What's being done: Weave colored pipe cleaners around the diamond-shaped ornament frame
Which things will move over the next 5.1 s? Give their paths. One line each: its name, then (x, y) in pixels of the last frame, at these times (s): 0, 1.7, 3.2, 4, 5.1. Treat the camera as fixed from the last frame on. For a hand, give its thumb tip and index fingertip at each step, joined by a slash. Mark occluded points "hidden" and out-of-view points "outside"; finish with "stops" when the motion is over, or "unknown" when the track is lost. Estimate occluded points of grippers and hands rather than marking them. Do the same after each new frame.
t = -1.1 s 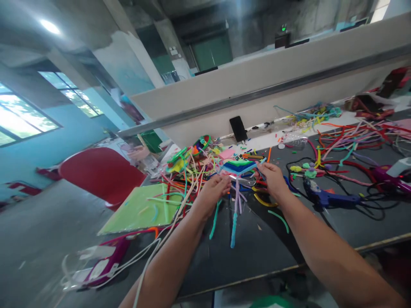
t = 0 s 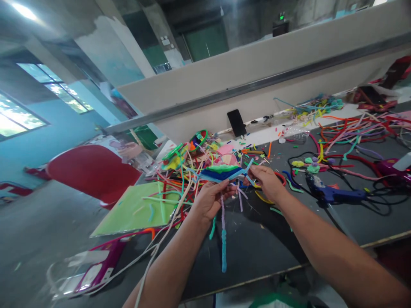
blue and green diamond-shaped pipe cleaner ornament: (222, 175) (179, 196) (233, 175) (230, 175) (253, 206)
left hand: (230, 181)/(231, 179) (194, 179)/(207, 193) (230, 174)/(236, 159) (225, 171)/(230, 156) (239, 182)/(242, 172)
right hand: (250, 167)/(249, 177) (243, 182)/(239, 185) (240, 194)/(243, 201) (242, 188)/(239, 192) (244, 180)/(248, 182)

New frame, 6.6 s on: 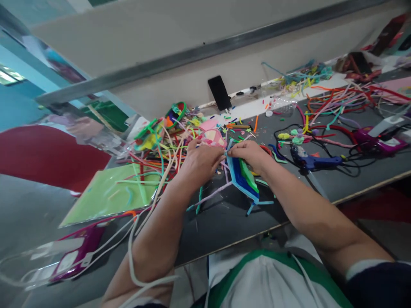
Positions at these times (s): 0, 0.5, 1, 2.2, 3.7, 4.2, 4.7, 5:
blue and green diamond-shaped pipe cleaner ornament: (242, 178) (221, 156) (204, 131) (222, 120) hidden hidden (100, 113) (165, 111)
left hand: (222, 157)/(224, 157) (200, 143)/(197, 151) (179, 131)/(180, 136) (171, 125)/(188, 125) unknown
right hand: (228, 153)/(231, 156) (243, 127)/(237, 132) (235, 134)/(227, 140) (255, 123)/(255, 129) (175, 186)/(176, 180) (169, 182)/(167, 184) (227, 127)/(222, 127) (288, 115)/(286, 111)

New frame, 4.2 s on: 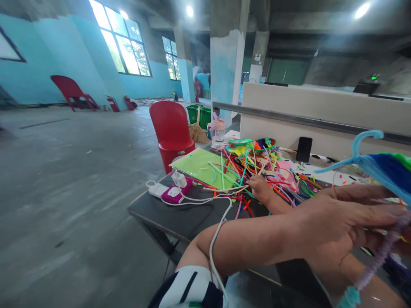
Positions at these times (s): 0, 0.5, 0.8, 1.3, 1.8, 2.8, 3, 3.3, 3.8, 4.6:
blue and green diamond-shaped pipe cleaner ornament: hidden (364, 163) (319, 156) (304, 152) (309, 157) (306, 164) (317, 172) (329, 179) (329, 183) (332, 185)
cream pipe cleaner: hidden hidden (383, 199) (378, 191) (367, 190) (361, 190) (340, 187) (324, 184) (317, 189) (321, 188)
right hand: (250, 187)/(246, 188) (335, 183)/(327, 179) (394, 207)/(396, 203) outside (409, 202)/(396, 199) (360, 191)/(357, 184) unknown

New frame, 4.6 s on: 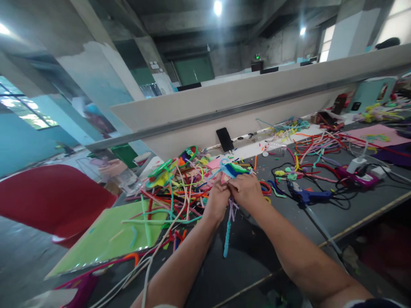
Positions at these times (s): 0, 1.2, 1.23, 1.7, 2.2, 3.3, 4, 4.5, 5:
blue and green diamond-shaped pipe cleaner ornament: (234, 171) (242, 182) (242, 182) (243, 184) (241, 184) (224, 171) (227, 173) stops
cream pipe cleaner: (227, 180) (251, 182) (250, 183) (251, 187) (246, 182) (229, 175) (235, 176) (240, 183) (238, 183)
left hand: (234, 190)/(228, 170) (251, 195)/(250, 198) (251, 196)/(250, 199) (251, 201)/(251, 201) (243, 194)/(244, 196) (228, 181)/(229, 183) (234, 188)/(234, 189) stops
right hand: (229, 183)/(229, 186) (262, 160)/(261, 161) (260, 161)/(258, 162) (263, 161)/(263, 161) (261, 163)/(262, 152) (232, 178)/(232, 177) (236, 183)/(233, 183) (237, 184)/(237, 186) (238, 184)/(236, 186)

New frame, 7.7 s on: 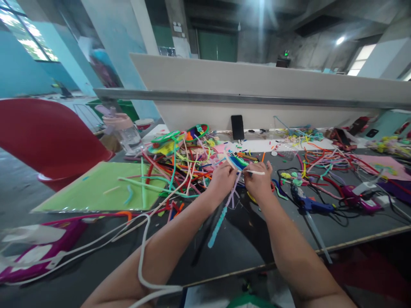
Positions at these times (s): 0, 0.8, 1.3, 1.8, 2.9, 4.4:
left hand: (235, 169)/(235, 178) (236, 174)/(235, 182) (235, 175)/(235, 180) (237, 175)/(238, 182) (237, 178)/(237, 179) (234, 177)/(241, 174)

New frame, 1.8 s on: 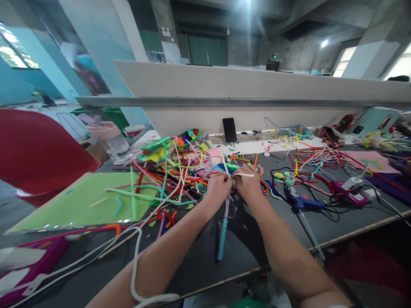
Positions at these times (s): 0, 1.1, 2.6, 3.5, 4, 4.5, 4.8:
blue and green diamond-shaped pipe cleaner ornament: (228, 169) (228, 169) (229, 169) (233, 166) (233, 161) (237, 157) (233, 159)
cream pipe cleaner: (231, 175) (234, 175) (233, 175) (229, 170) (234, 170) stops
left hand: (229, 178)/(231, 185) (229, 181)/(230, 183) (226, 181)/(234, 177) (227, 171)/(230, 173) (228, 170)/(230, 172) (240, 172)/(237, 170) (243, 173)/(245, 173)
right hand: (236, 174)/(233, 178) (234, 175)/(235, 175) (236, 176)/(233, 175) (229, 179)/(227, 179) (239, 168)/(239, 172) (243, 167)/(243, 170) (240, 170)/(240, 172)

